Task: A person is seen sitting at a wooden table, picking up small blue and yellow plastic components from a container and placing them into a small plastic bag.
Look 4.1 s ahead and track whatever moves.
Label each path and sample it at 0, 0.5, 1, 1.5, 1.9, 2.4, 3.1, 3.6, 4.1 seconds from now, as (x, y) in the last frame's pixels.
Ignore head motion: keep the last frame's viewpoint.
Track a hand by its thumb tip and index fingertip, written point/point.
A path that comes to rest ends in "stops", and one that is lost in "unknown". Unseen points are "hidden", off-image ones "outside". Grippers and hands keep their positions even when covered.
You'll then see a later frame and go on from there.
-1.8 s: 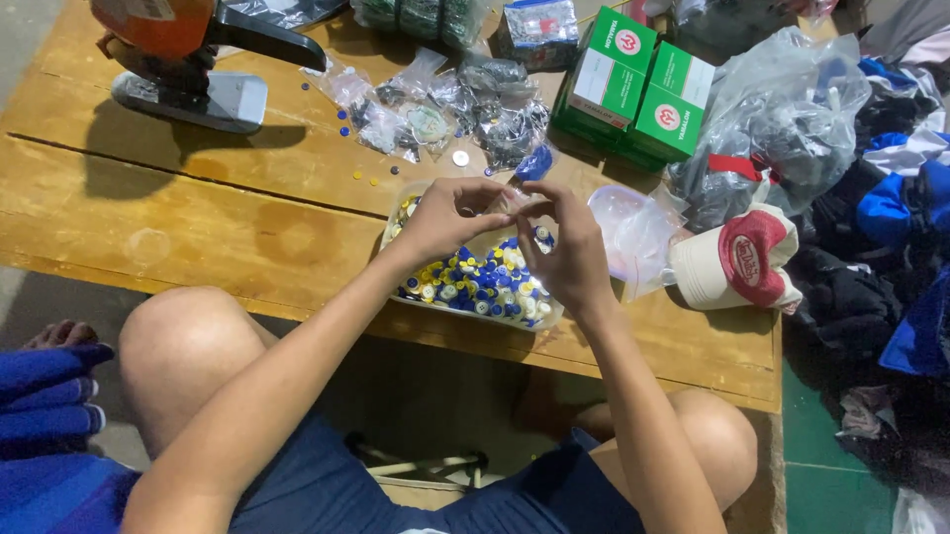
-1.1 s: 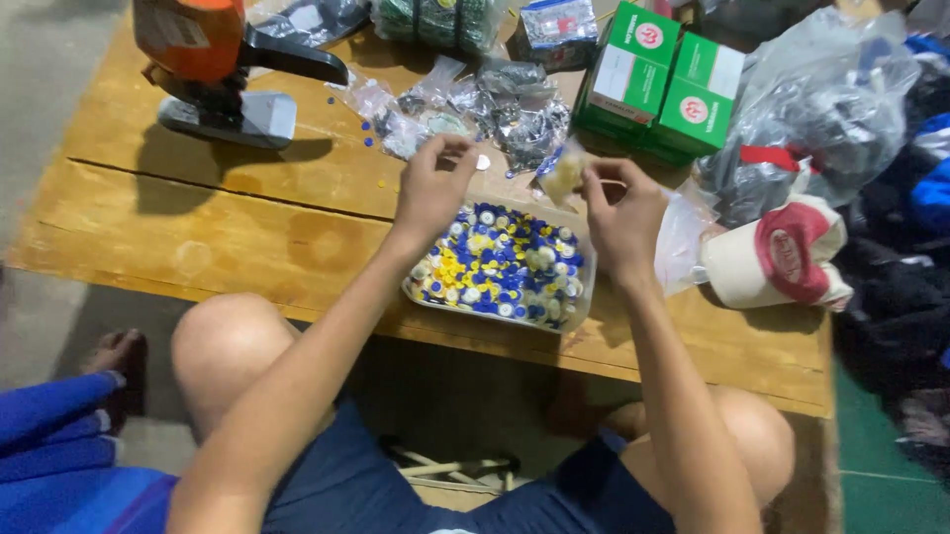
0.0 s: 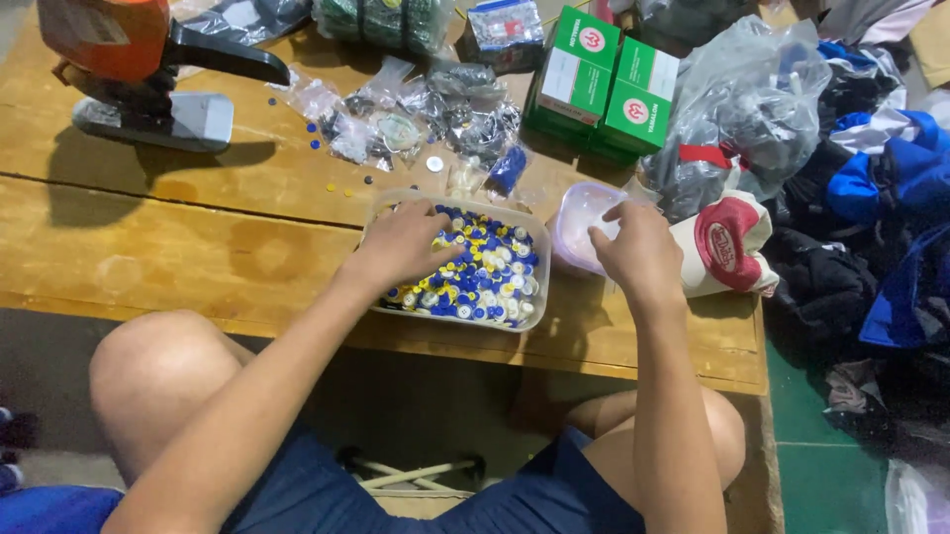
small clear zip bag: hidden (614, 218) (619, 227) (549, 239) (506, 256) (508, 243) (506, 234) (483, 281) (492, 264)
left hand: (461, 246)/(447, 235) (466, 278)/(449, 251) (455, 296)/(443, 264) (526, 271)/(522, 184) (508, 240)/(504, 214) (496, 212)/(489, 208) (493, 212)/(479, 228) (524, 244)/(519, 279) (516, 243)/(518, 261)
right hand: (594, 230)/(609, 220) (593, 248)/(615, 237) (627, 264)/(651, 259) (578, 253)/(599, 257) (531, 266)/(528, 233) (530, 260)/(535, 246) (541, 237)/(538, 227) (509, 255)/(521, 222) (506, 251)/(512, 246)

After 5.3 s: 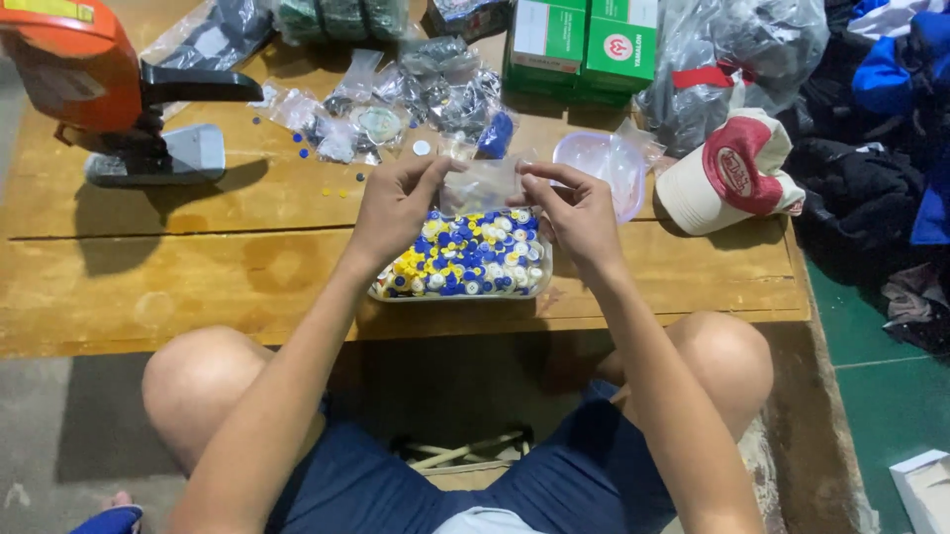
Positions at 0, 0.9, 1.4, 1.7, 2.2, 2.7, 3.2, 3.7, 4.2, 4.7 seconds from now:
small clear zip bag: (481, 185) (455, 209) (458, 218) (459, 226) (461, 228) (461, 230) (461, 230) (465, 223) (467, 222) (464, 212)
left hand: (446, 163)/(466, 171) (462, 183)/(468, 202) (489, 229)/(469, 203) (476, 247)/(468, 213) (473, 247)/(470, 209) (477, 250)/(469, 214) (480, 247)/(471, 212) (482, 242)/(472, 207) (488, 239)/(473, 206) (494, 228)/(475, 201)
right hand: (526, 180)/(520, 168) (494, 238)/(495, 216) (505, 224)/(496, 216) (501, 228)/(490, 219) (494, 240)/(484, 227) (502, 227)/(491, 218) (500, 219)/(492, 213) (488, 217)/(483, 203) (489, 217)/(475, 197) (488, 207)/(476, 193)

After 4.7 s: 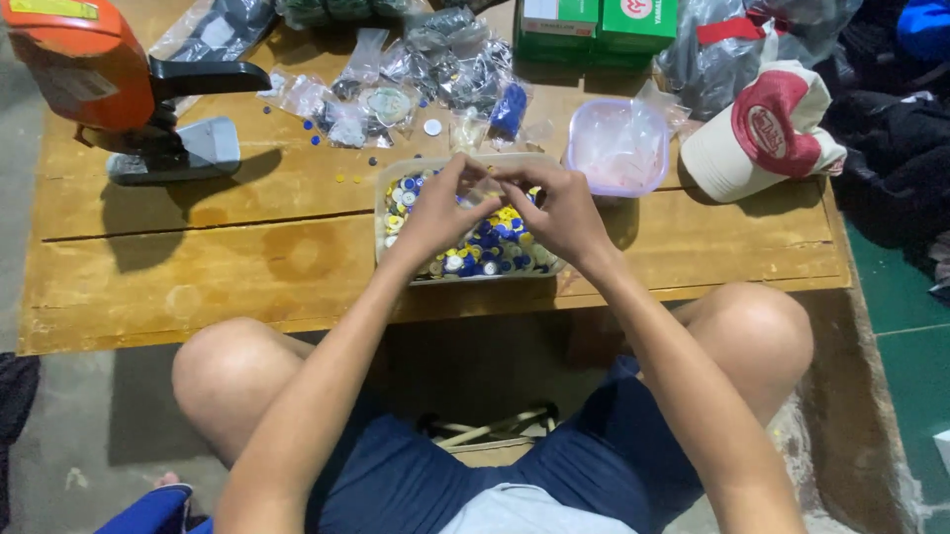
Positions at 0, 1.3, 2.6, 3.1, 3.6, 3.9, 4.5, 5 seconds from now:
small clear zip bag: (478, 190) (470, 183) (468, 216) (488, 229) (473, 190) (464, 182) (477, 180) (477, 185)
left hand: (510, 205)/(489, 178) (495, 181)/(481, 155) (474, 235)/(475, 209) (485, 240)/(494, 217) (492, 198)/(489, 186) (489, 186)/(484, 174) (501, 189)/(498, 171) (495, 199)/(495, 162)
right hand: (503, 183)/(489, 169) (543, 216)/(530, 213) (520, 210)/(509, 196) (529, 223)/(519, 216) (502, 198)/(494, 189) (498, 190)/(494, 179) (514, 172)/(508, 161) (500, 182)/(497, 169)

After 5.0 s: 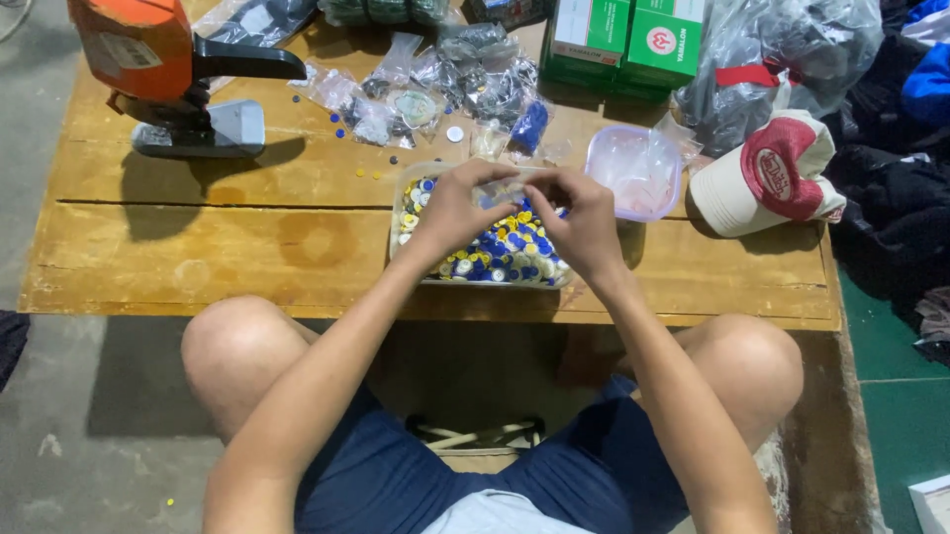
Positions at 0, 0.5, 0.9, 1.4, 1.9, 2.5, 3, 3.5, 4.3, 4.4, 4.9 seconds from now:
small clear zip bag: (500, 193) (507, 200) (506, 178) (470, 154) (470, 162) (491, 194) (484, 185) (497, 204) (480, 194) (483, 198) (491, 226)
left hand: (515, 208)/(520, 173) (527, 221)/(515, 184) (512, 170)/(504, 169) (496, 165)/(476, 158) (492, 154)/(479, 152) (509, 200)/(507, 202) (511, 196)/(507, 186) (512, 227)/(506, 193) (504, 198)/(473, 184) (498, 216)/(476, 193) (494, 255)/(494, 219)
right hand: (524, 191)/(522, 179) (520, 189)/(520, 189) (535, 174)/(528, 166) (540, 242)/(531, 225) (530, 249)/(520, 234) (504, 208)/(511, 200) (507, 195)/(515, 188) (513, 204)/(509, 204) (518, 243)/(510, 222) (515, 250)/(505, 229) (511, 245)/(506, 243)

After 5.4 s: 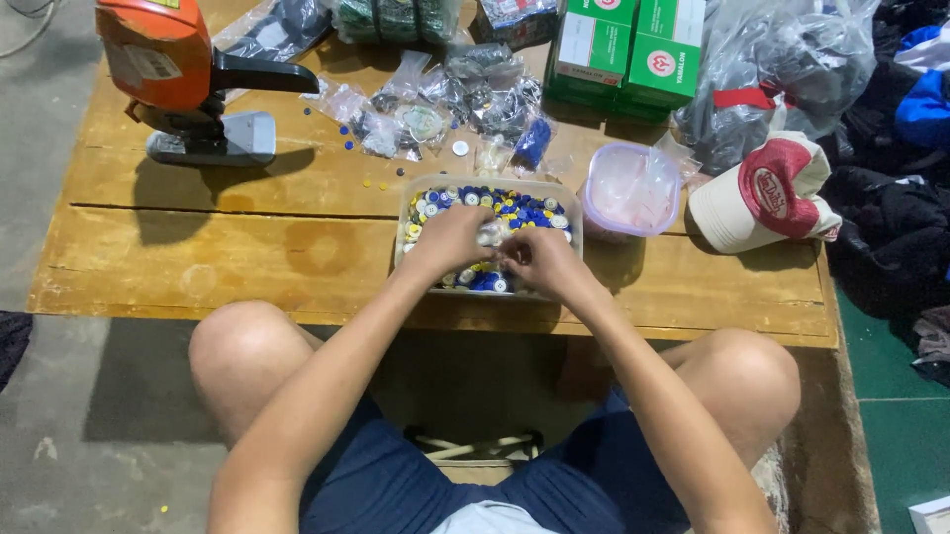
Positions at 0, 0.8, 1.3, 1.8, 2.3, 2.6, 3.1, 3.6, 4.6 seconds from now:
small clear zip bag: (491, 233) (498, 216) (496, 209) (478, 189) (511, 240) (505, 231) (492, 210) (490, 206) (499, 218)
left hand: (494, 257)/(495, 231) (520, 233)/(502, 223) (521, 229)/(512, 217) (496, 169)/(498, 182) (510, 260)/(515, 238) (501, 240)/(508, 231) (507, 212)/(515, 214) (506, 203)/(512, 205) (516, 241)/(514, 228)
right hand: (504, 265)/(502, 259) (526, 200)/(530, 195) (522, 212)/(514, 195) (534, 259)/(529, 241) (542, 234)/(533, 222) (540, 260)/(529, 247) (539, 258)/(531, 249) (519, 211)/(516, 203) (517, 220)/(507, 206)

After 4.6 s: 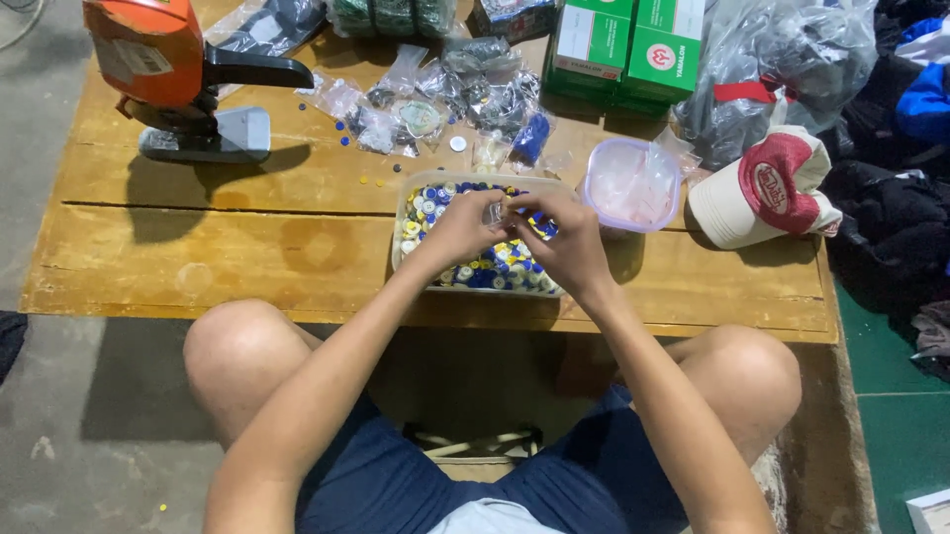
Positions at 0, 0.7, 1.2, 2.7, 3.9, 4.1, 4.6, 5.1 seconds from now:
small clear zip bag: (497, 214) (460, 169) (472, 215) (484, 197) (494, 214) (496, 218) (497, 213) (478, 190)
left hand: (514, 237)/(512, 225) (486, 182)/(481, 172) (479, 216)/(479, 212) (497, 212)/(501, 195) (503, 239)/(509, 217) (519, 239)/(519, 209) (513, 241)/(519, 206) (498, 190)/(498, 194)
right hand: (516, 216)/(505, 202) (512, 236)/(497, 216) (512, 235)/(497, 218) (525, 205)/(524, 196) (505, 220)/(496, 206) (509, 211)/(497, 204) (505, 214)/(501, 195) (521, 208)/(530, 203)

